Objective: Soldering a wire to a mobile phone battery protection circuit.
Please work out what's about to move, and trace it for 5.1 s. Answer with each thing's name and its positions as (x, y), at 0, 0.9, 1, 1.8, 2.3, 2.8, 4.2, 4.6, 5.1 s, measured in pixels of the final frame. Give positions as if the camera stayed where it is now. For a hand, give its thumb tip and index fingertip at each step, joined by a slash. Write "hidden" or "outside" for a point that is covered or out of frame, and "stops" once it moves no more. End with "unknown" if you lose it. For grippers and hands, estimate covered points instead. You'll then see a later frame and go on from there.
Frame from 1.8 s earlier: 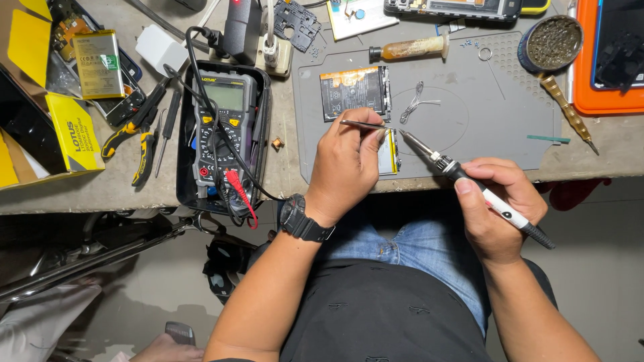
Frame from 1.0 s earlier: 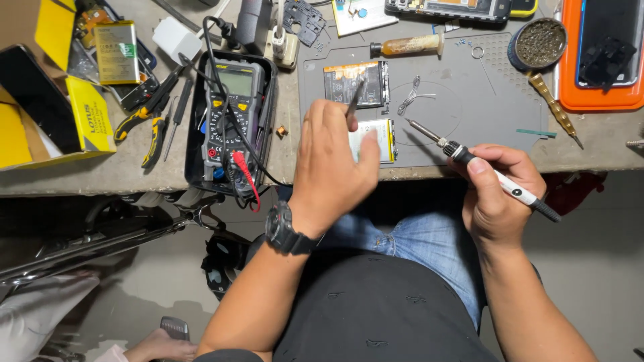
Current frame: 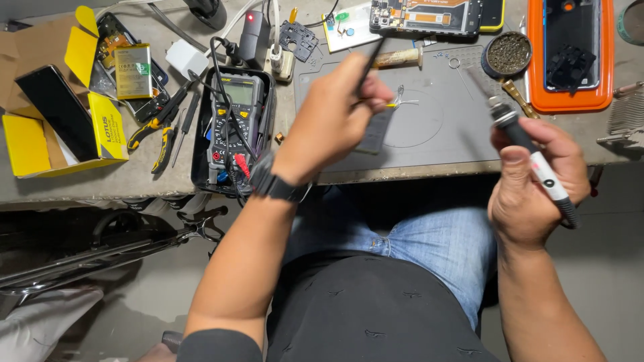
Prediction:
black and white soldering iron: (520, 141) (561, 183) (534, 187) (442, 136) (445, 129) (477, 130) (587, 94) (566, 88) (534, 133)
dark metal tweezers: (368, 64) (478, 80) (435, 50) (384, 68) (392, 68) (428, 91) (426, 32) (310, 109) (336, 136)
white phone battery with yellow edge and green sticker: (372, 129) (432, 135) (428, 128) (419, 127) (428, 121) (435, 122) (438, 96) (353, 139) (356, 140)
left hand: (362, 105)/(380, 90) (450, 109)/(457, 97) (415, 85)/(429, 75) (372, 95)/(372, 90) (382, 93)/(379, 89) (417, 121)/(406, 107) (429, 88)/(418, 72) (333, 132)/(335, 112) (347, 149)/(341, 146)
right hand: (513, 150)/(527, 127) (556, 184)/(576, 175) (527, 186)/(542, 172) (417, 153)/(428, 133) (416, 142)/(431, 123) (448, 144)/(461, 131) (576, 78)/(572, 82) (559, 75)/(557, 78) (534, 125)/(531, 121)

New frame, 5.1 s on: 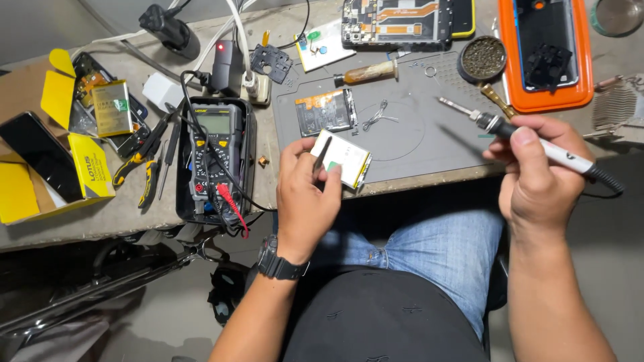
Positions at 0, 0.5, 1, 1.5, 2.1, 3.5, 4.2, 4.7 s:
black and white soldering iron: (521, 138) (482, 153) (485, 166) (485, 164) (482, 167) (482, 161) (479, 162) (473, 165)
dark metal tweezers: (321, 156) (345, 165) (338, 157) (360, 154) (359, 156) (348, 136) (393, 83) (392, 79)
white phone battery with yellow edge and green sticker: (341, 159) (359, 162) (360, 161) (365, 163) (367, 164) stops
left hand: (333, 168)/(327, 166) (354, 185)/(330, 182) (348, 175)/(324, 181) (357, 182)/(347, 159) (357, 184)/(342, 163) (345, 156)/(339, 149) (385, 113)/(374, 110) (384, 114)/(376, 106)
right hand: (521, 130)/(517, 125) (476, 144)/(472, 141) (479, 160)/(479, 155) (480, 158)/(477, 156) (478, 160)/(477, 156) (476, 155)/(479, 147) (475, 153)/(476, 148) (468, 155)/(469, 150)

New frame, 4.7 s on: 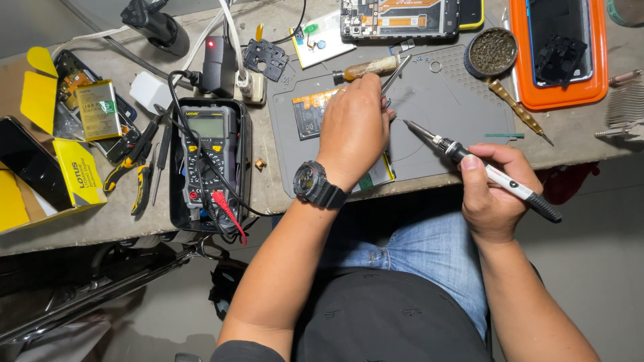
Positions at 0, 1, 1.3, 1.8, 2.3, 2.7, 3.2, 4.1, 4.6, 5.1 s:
black and white soldering iron: (478, 167) (478, 166) (482, 164) (512, 158) (493, 171) (466, 184) (464, 182) (463, 181) (459, 183) (458, 184)
dark metal tweezers: (393, 76) (394, 77) (393, 77) (377, 77) (311, 121) (343, 147) (355, 148) stops
left hand: (384, 113)/(376, 105) (387, 116)/(376, 104) (387, 115)/(376, 104) (377, 105)/(362, 109) (335, 133)/(341, 120) (357, 149)/(359, 140) (366, 148)/(364, 141) stops
right hand: (473, 157)/(474, 151) (473, 156)/(474, 150) (479, 155)/(478, 149) (516, 150)/(506, 153) (492, 167)/(491, 159) (459, 177)/(463, 171) (458, 173)/(462, 168) (457, 173)/(463, 167) (453, 174)/(458, 171) (451, 174)/(456, 171)

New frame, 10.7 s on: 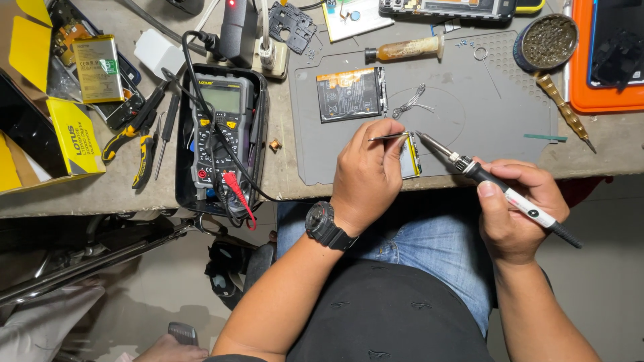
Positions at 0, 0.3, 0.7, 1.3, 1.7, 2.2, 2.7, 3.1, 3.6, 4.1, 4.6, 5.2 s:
dark metal tweezers: (388, 137) (388, 136) (388, 136) (385, 136) (384, 135) (383, 135) (379, 125) stops

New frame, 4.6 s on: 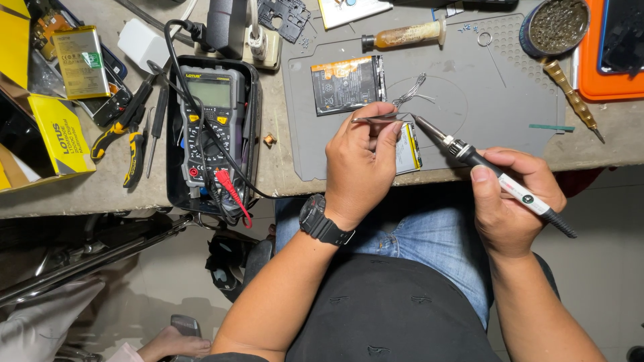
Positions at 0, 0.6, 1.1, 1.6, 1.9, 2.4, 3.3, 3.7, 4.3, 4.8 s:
black and white soldering iron: (489, 172) (489, 172) (489, 172) (490, 173) (490, 173) (496, 171) (503, 167) stops
dark metal tweezers: (376, 119) (376, 118) (376, 116) (377, 115) (377, 115) (378, 117) (381, 99) stops
left hand: (394, 126)/(393, 113) (389, 122)/(392, 116) (389, 120)/(391, 115) (391, 119)/(392, 114) (391, 120)/(391, 112) (386, 122)/(390, 112) (389, 107)/(394, 104) stops
right hand: (482, 165)/(492, 157) (481, 165)/(492, 156) (481, 166)/(492, 157) (481, 166)/(492, 157) (482, 166)/(494, 157) (491, 164)/(500, 156) (499, 157)/(506, 151) stops

